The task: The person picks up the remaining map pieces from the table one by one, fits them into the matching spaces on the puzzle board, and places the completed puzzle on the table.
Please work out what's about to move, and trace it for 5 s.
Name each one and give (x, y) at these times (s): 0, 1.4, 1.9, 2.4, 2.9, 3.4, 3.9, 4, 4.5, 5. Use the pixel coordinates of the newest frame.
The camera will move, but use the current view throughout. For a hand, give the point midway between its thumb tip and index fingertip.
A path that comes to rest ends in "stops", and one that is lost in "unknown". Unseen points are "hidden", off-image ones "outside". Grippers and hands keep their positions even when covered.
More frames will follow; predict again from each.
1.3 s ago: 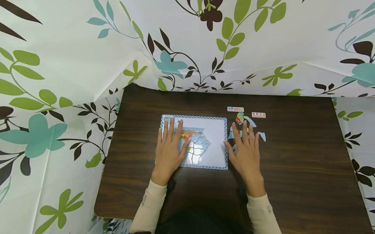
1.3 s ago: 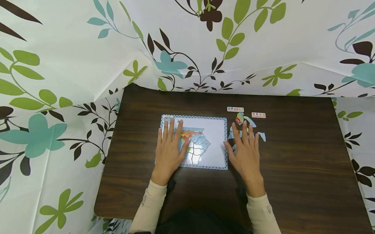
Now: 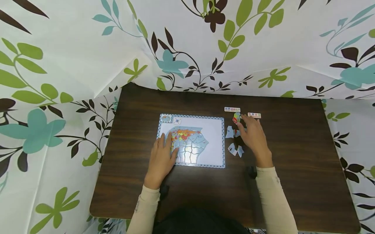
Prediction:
long white title strip piece: (232, 109) (233, 110) (233, 109) (232, 109) (215, 105) (195, 119) (193, 121) stops
left hand: (171, 142) (154, 145) stops
right hand: (239, 120) (239, 111) (239, 111) (239, 108) (220, 106) (199, 117) (197, 121) (197, 122) (206, 112) (235, 103)

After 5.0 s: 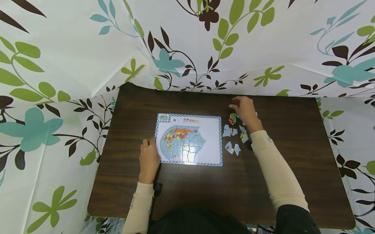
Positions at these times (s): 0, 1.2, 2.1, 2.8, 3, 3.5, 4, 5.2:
short orange-lettered title piece: hidden (250, 114) (221, 109) (209, 122) stops
right hand: (232, 102) (255, 114) (226, 108) (212, 121) (212, 121) (215, 117) (232, 111) (227, 113)

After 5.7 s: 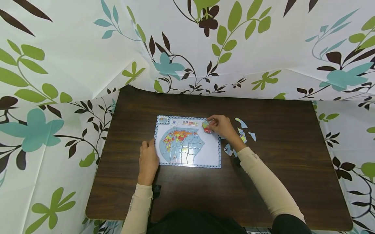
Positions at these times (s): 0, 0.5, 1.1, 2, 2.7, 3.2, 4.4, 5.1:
green and red map piece: (207, 127) (202, 135) stops
curved blue map piece with green tip: (241, 123) (241, 123) (241, 123) (241, 123) (240, 122) (240, 124) (209, 128) (207, 134)
right hand: (206, 124) (200, 132) (199, 133) (206, 126) (242, 121) (243, 124) (210, 127) (207, 134)

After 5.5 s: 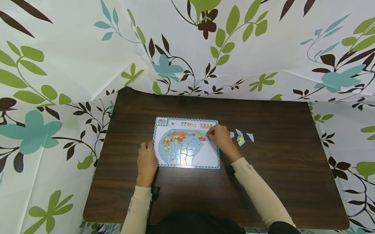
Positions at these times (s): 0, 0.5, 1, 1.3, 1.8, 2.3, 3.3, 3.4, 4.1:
blue and green South America piece: (240, 138) (240, 138) (240, 138) (238, 134) (238, 138) (229, 138) (208, 148) stops
right hand: (206, 135) (220, 126) (236, 131) (238, 135) (240, 135) (226, 133) (204, 143) stops

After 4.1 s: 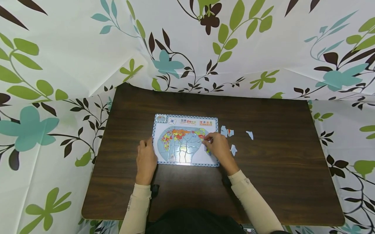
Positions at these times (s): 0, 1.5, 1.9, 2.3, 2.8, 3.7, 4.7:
small tapered blue ocean piece: (250, 135) (250, 135) (250, 135) (250, 134) (249, 134) (243, 130) (213, 140)
right hand: (202, 142) (202, 140) (220, 127) (244, 122) (253, 132) (246, 130) (213, 138)

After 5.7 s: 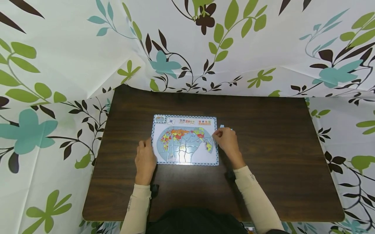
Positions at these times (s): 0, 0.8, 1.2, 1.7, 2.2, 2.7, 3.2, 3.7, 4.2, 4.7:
wide-based blue ocean piece: (222, 127) (222, 127) (222, 127) (222, 127) (221, 130) (222, 130) (221, 126) (208, 134) (203, 145) (200, 149)
right hand: (214, 135) (229, 130) (229, 131) (229, 130) (220, 129) (222, 128) (223, 123) (210, 131) (204, 142) (202, 146)

